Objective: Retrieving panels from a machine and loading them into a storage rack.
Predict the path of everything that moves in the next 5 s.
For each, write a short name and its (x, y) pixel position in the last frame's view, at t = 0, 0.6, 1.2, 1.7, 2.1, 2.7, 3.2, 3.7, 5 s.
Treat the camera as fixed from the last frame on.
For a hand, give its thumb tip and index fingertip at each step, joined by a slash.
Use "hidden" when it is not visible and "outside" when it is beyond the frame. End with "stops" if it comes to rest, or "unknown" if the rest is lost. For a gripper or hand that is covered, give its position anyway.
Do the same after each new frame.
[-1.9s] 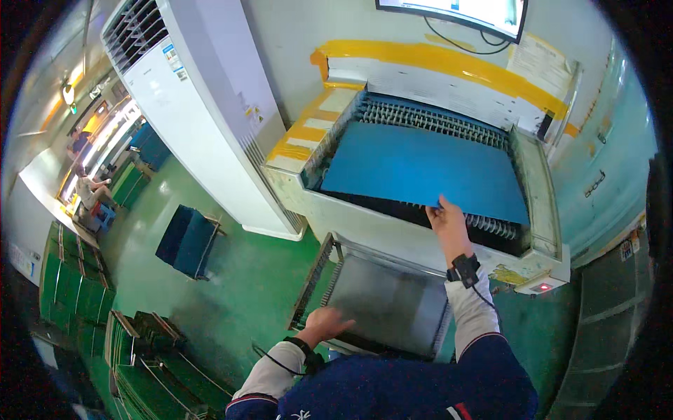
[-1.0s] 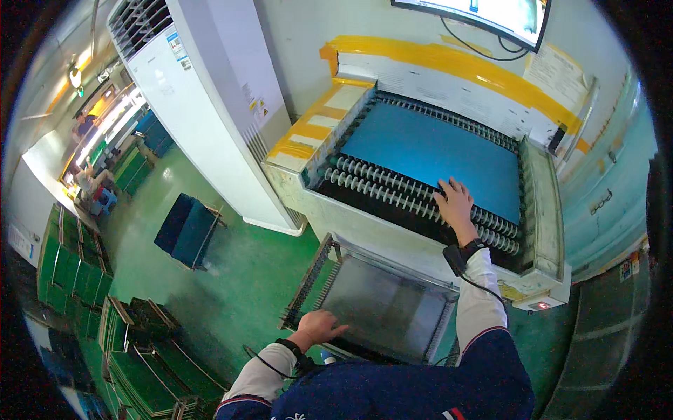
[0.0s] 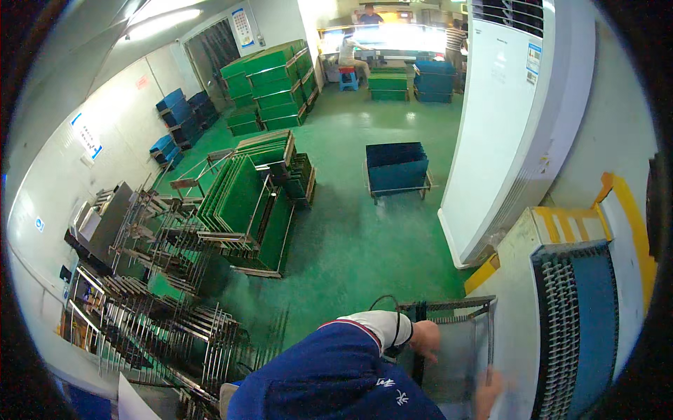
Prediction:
blue panel: hidden hidden hidden hidden hidden hidden (421, 365) (425, 366) (436, 363)
left hand: (436, 359)/(430, 348) (434, 357)/(430, 345) (436, 359)/(429, 346) (435, 358)/(429, 345) (432, 360)/(429, 348) (432, 362)/(432, 347) (431, 363)/(435, 347) (427, 360)/(435, 350) (414, 369)/(416, 354)
right hand: (487, 381)/(492, 375) (424, 389)/(422, 394) (423, 388)/(423, 391) (424, 387)/(423, 391) (421, 388)/(418, 393) (426, 388)/(423, 392) (426, 388)/(429, 392) (426, 390)/(431, 391) (432, 405)/(439, 409)

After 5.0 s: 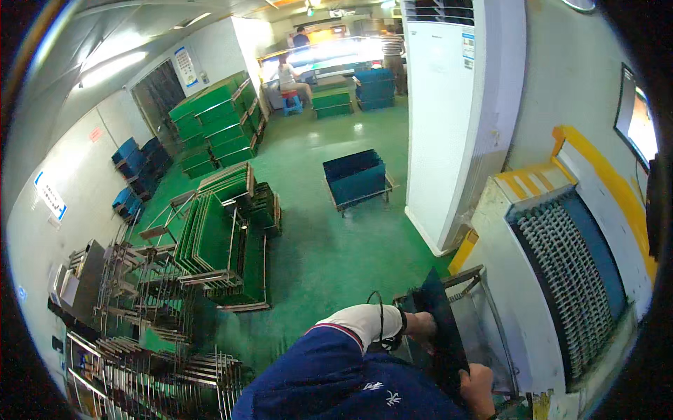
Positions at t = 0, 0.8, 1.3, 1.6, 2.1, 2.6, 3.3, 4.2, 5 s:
blue panel: (446, 336) (569, 298) (570, 289) (567, 288) (579, 278) (585, 269) (584, 269) (589, 262) (592, 253)
right hand: (460, 373)/(468, 375) (593, 340)/(594, 339) (561, 354)/(560, 348) (552, 331)/(550, 331) (567, 299)/(563, 298) (574, 288)/(560, 286) (557, 290)/(567, 282) (562, 284)/(572, 276) (468, 340)/(476, 331)

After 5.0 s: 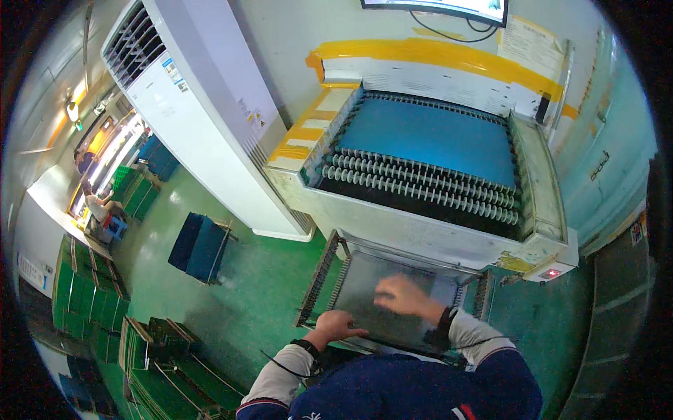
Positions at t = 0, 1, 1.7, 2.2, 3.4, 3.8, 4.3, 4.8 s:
blue panel: hidden (358, 340) (351, 337) (350, 331) (332, 335) (333, 329) (416, 207) (422, 170)
left hand: (365, 334)/(346, 327) (357, 329)/(351, 315) (350, 340)/(341, 330) (343, 331)/(343, 327) (344, 330)/(344, 328) (344, 333)/(348, 328) (346, 329)/(349, 324) (346, 329)/(343, 326)
right hand: (379, 303)/(379, 289) (384, 331)/(390, 331) (391, 330)/(400, 328) (393, 327)/(397, 325) (396, 334)/(399, 330) (409, 328)/(416, 319) (514, 195)/(503, 183) (468, 228)/(469, 215)

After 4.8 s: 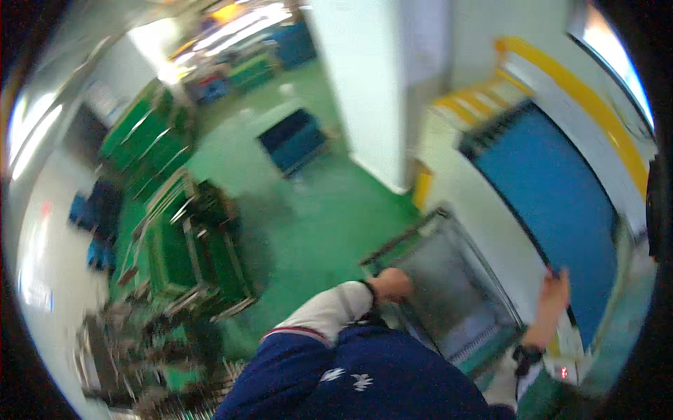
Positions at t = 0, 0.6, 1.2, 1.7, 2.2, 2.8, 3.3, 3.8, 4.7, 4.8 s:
blue panel: (557, 205) (593, 222) (591, 211) (590, 200) (548, 193) (547, 203) (557, 210) stops
left hand: (397, 294)/(396, 291) (394, 294)/(396, 289) (394, 296)/(392, 291) (389, 292)/(391, 290) (394, 294)/(398, 290) (412, 311)/(397, 294) stops
right hand: (551, 280)/(558, 269) (542, 239)/(542, 238) (540, 227)/(527, 223) (542, 226)/(550, 219) (536, 234)/(546, 222) (528, 235)/(535, 224) (425, 328)/(430, 326) (422, 327)/(427, 331) (430, 317)/(432, 323) (430, 318)/(433, 323)

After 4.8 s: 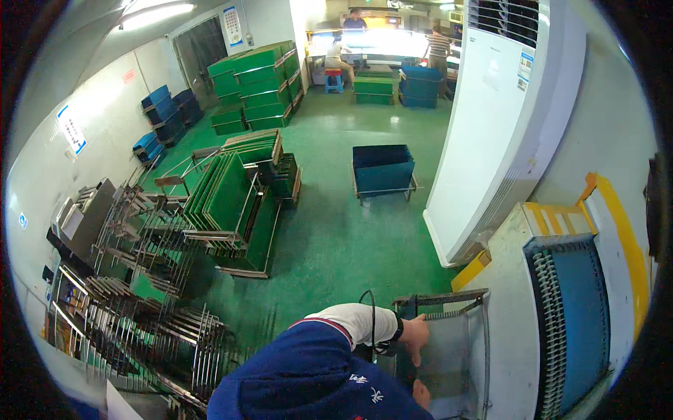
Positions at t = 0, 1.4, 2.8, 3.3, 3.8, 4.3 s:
blue panel: hidden (418, 349) (553, 333) (555, 334) (555, 344) (553, 342)
left hand: (414, 364)/(414, 345) (404, 357)/(411, 350) (406, 352)/(409, 351) stops
right hand: (417, 381)/(414, 387) (420, 383)/(420, 388) (552, 395)/(556, 397) (539, 386)/(543, 382) (535, 371)/(535, 370) (526, 356)/(515, 353)

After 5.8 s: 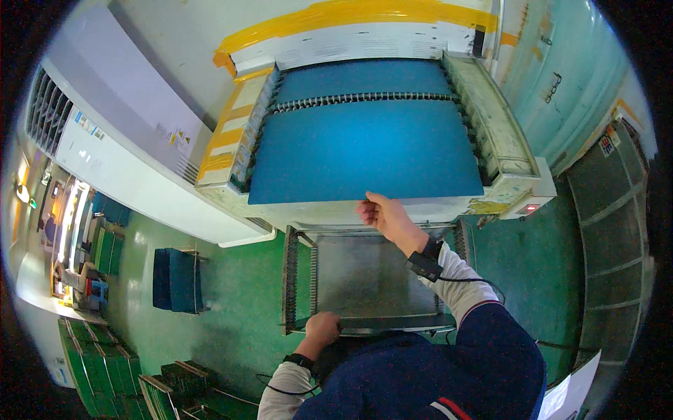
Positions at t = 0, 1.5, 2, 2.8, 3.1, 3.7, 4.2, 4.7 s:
blue panel: (364, 150) (363, 137) (363, 132) (347, 136) stops
bunch of dark blue panels: hidden hidden hidden (341, 326) (341, 326) (343, 329) (335, 333) (329, 334)
left hand: (337, 328)/(336, 326) (337, 328)/(334, 326) (336, 326)/(335, 324) (346, 318)/(344, 313) (351, 317)/(346, 311) (355, 323)/(345, 317) (290, 325)/(286, 316) (290, 336)/(282, 316)
right hand: (370, 193)/(361, 204) (357, 180)/(362, 153) (362, 172)/(367, 147) (369, 167)/(367, 150) (379, 292)/(371, 276) (382, 327)/(384, 311) (389, 309)/(392, 303) (390, 314)/(391, 306)

